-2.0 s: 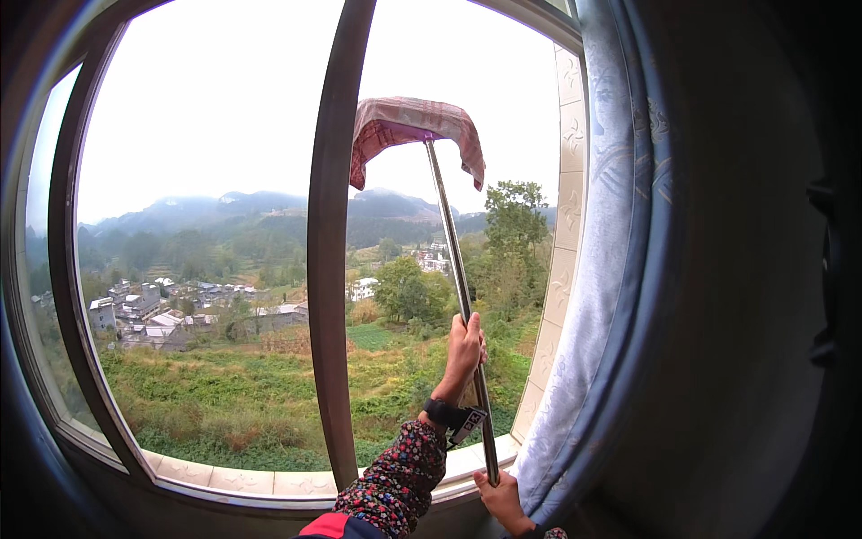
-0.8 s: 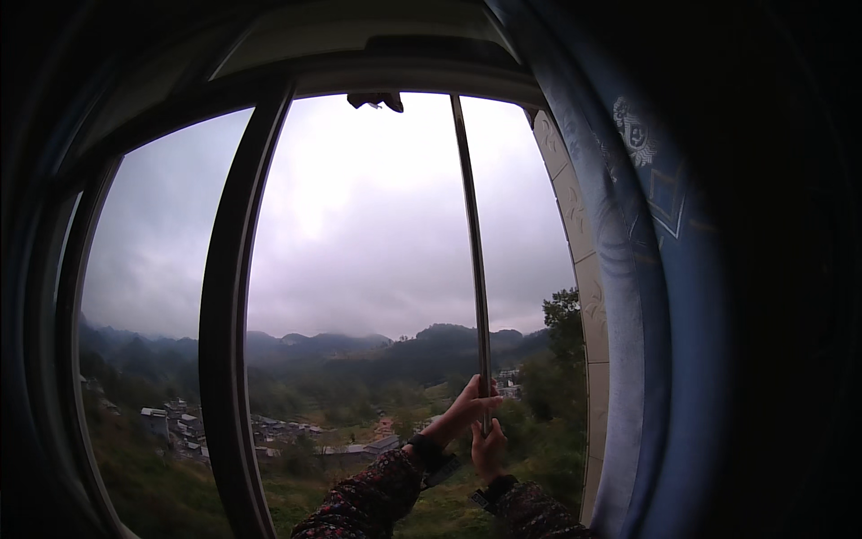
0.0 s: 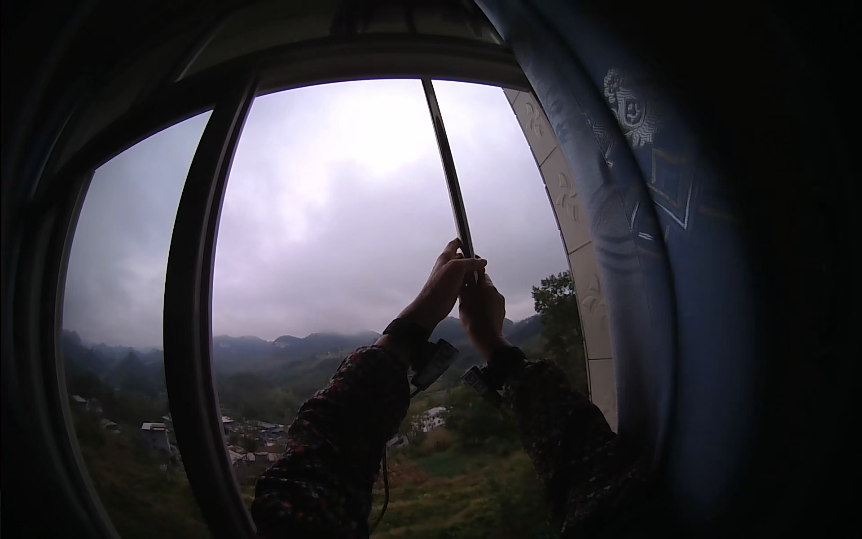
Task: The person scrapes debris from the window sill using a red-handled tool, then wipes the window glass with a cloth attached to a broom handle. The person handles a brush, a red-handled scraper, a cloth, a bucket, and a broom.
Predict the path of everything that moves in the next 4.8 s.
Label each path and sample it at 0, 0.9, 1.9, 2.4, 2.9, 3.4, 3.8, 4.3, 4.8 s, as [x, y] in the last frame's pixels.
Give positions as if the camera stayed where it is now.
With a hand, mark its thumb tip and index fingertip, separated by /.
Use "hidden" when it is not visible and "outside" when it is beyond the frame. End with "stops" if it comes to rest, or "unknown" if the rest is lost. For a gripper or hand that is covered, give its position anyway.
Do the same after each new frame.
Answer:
broom with metal handle: [443, 148] [387, 152] [320, 249] [304, 253] [286, 257] [271, 282] [289, 232] [451, 223] [497, 213]
pink checked cloth: hidden [358, 21] [285, 50] [250, 52] [211, 57] [165, 124] [209, 70] [340, 49] [415, 30]
left hand: [481, 264]/[475, 249] [425, 249]/[416, 238] [393, 421]/[369, 399] [319, 468]/[320, 461] [299, 458]/[304, 448] [345, 400]/[338, 393] [347, 321]/[334, 319] [526, 388]/[514, 391] [535, 313]/[522, 313]
right hand: [459, 286]/[472, 278] [406, 290]/[421, 285] [377, 454]/[379, 434] [261, 271]/[269, 278] [295, 352]/[308, 356] [356, 478]/[364, 475] [348, 412]/[360, 412] [507, 455]/[518, 455] [514, 393]/[522, 395]

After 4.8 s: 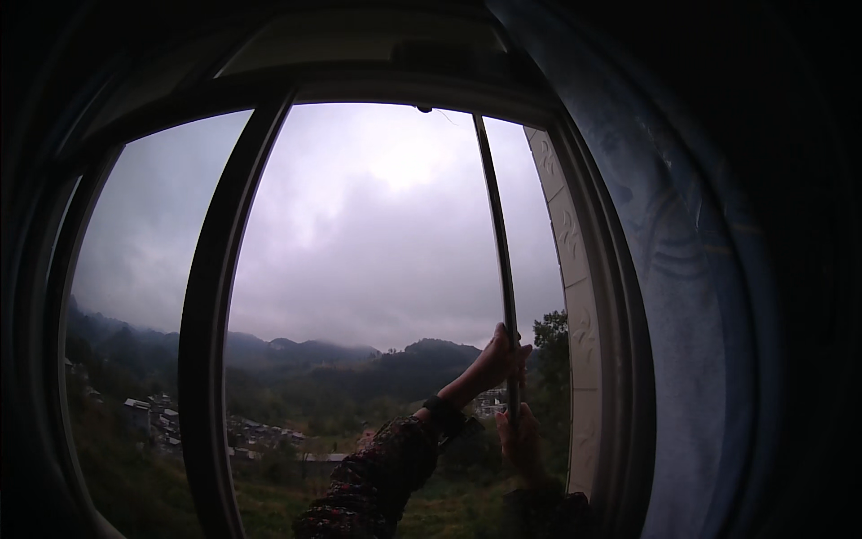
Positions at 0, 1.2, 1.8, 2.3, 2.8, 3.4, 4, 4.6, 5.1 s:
broom with metal handle: [501, 243] [295, 301] [360, 424] [487, 527] outside hidden hidden hidden [25, 295]
pink checked cloth: [444, 61] [282, 116] [317, 208] [440, 317] [249, 313] [56, 195] hidden hidden hidden
left hand: [526, 341]/[514, 340] [365, 445]/[351, 438] outside outside unknown
right hand: [498, 415]/[505, 418] [362, 513]/[374, 512] outside unknown

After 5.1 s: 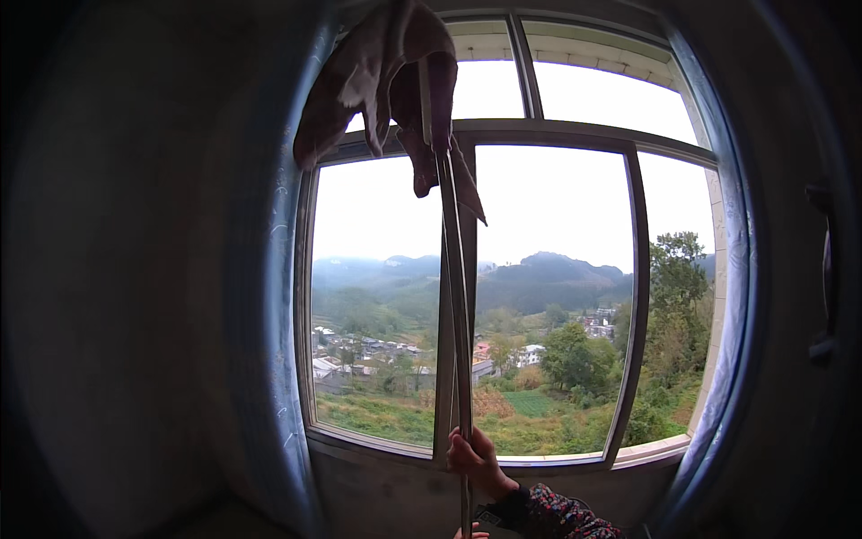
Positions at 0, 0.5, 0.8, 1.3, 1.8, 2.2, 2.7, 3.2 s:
broom with metal handle: [458, 290] [473, 238] [470, 232] [462, 247] [490, 229] [436, 166] [413, 121] [444, 144]
pink checked cloth: [384, 81] [469, 62] [444, 96] [399, 128] [394, 137] [367, 147] [382, 116] [384, 141]
left hand: [474, 526]/[474, 520] [483, 442]/[493, 436] [478, 372]/[483, 371] [480, 340]/[485, 341] [532, 331]/[540, 322] [475, 233]/[457, 203] [442, 146]/[444, 119] [499, 168]/[493, 155]
right hand: [457, 439]/[452, 439] [480, 290]/[456, 298] [465, 255]/[461, 257] [443, 417]/[465, 372] [520, 382]/[523, 351] [527, 286]/[506, 241] [453, 144]/[443, 132] [506, 263]/[481, 200]

